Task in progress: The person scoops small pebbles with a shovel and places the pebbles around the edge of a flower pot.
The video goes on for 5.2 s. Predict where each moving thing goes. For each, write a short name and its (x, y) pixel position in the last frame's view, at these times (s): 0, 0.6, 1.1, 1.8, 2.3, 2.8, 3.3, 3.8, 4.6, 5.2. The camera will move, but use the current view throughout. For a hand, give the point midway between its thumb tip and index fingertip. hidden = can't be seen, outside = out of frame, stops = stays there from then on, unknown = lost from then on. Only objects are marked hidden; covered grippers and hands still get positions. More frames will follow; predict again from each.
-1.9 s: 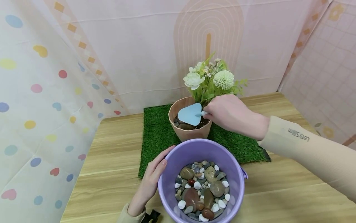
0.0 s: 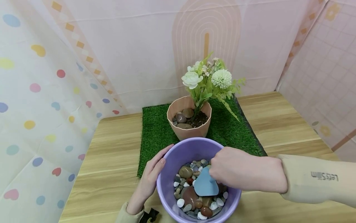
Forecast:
light blue garden trowel: (207, 182) (201, 190) (202, 184) (202, 185) (198, 189) (197, 189) (196, 185) (197, 180) (209, 158) (210, 128)
large reddish-brown stone: (190, 198) (190, 198) (188, 195) (188, 194) (186, 194) (186, 194) (183, 190) (183, 186) (194, 159) (197, 126)
right hand: (214, 177) (199, 181) (204, 177) (205, 182) (200, 186) (199, 185) (199, 182) (197, 175) (211, 154) (213, 127)

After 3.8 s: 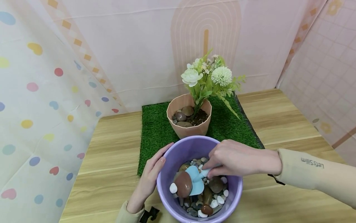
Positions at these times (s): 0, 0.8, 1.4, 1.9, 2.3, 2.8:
light blue garden trowel: (197, 179) (209, 156) (210, 127) (212, 114) (212, 113) hidden
large reddish-brown stone: (183, 185) (194, 158) (197, 124) (200, 112) (200, 112) hidden
right hand: (197, 174) (211, 152) (213, 125) (211, 114) (211, 113) unknown

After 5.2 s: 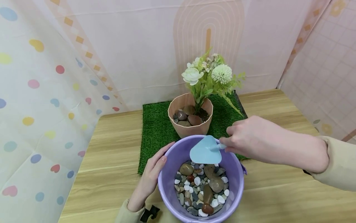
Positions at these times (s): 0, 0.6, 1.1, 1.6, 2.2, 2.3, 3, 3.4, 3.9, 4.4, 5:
light blue garden trowel: (209, 150) (212, 165) (214, 167) (219, 180) (207, 194) (208, 194) (199, 187) (202, 176) (208, 146) (216, 121) (216, 113)
round gray-tan stone: (216, 184) (216, 184) (216, 184) (214, 198) (203, 203) (203, 203) (192, 197) (193, 183) (199, 149) (205, 121) (206, 111)
right hand: (216, 148) (220, 154) (221, 160) (221, 171) (211, 188) (211, 187) (202, 180) (205, 168) (214, 143) (218, 121) (216, 114)

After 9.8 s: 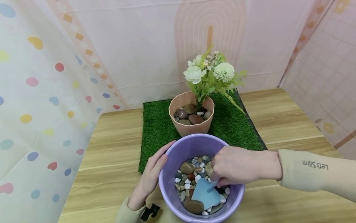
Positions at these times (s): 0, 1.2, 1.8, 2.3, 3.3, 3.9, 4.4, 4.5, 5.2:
light blue garden trowel: (207, 193) (200, 167) (209, 136) (214, 118) (215, 110) (219, 113) (223, 115) (225, 118) (251, 141)
oblong olive-brown stone: (194, 206) (183, 170) (193, 133) (200, 114) hidden hidden hidden hidden hidden
right hand: (209, 185) (206, 160) (215, 134) (218, 118) (217, 111) (222, 114) (229, 118) (231, 120) (258, 146)

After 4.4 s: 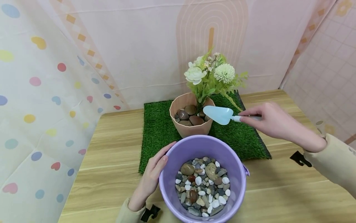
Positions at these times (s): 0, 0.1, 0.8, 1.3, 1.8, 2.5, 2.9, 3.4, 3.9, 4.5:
light blue garden trowel: (223, 116) (224, 118) (251, 142) (266, 152) (268, 156) (274, 159) (274, 159) (274, 159) (271, 162) (271, 162)
left hand: (164, 148) (164, 148) (164, 148) (164, 148) (163, 148) (163, 148) (163, 148) (163, 148) (155, 142) (152, 130)
right hand: (229, 119) (231, 121) (258, 147) (268, 157) (268, 165) (272, 176) (271, 177) (269, 175) (257, 154) (230, 132)

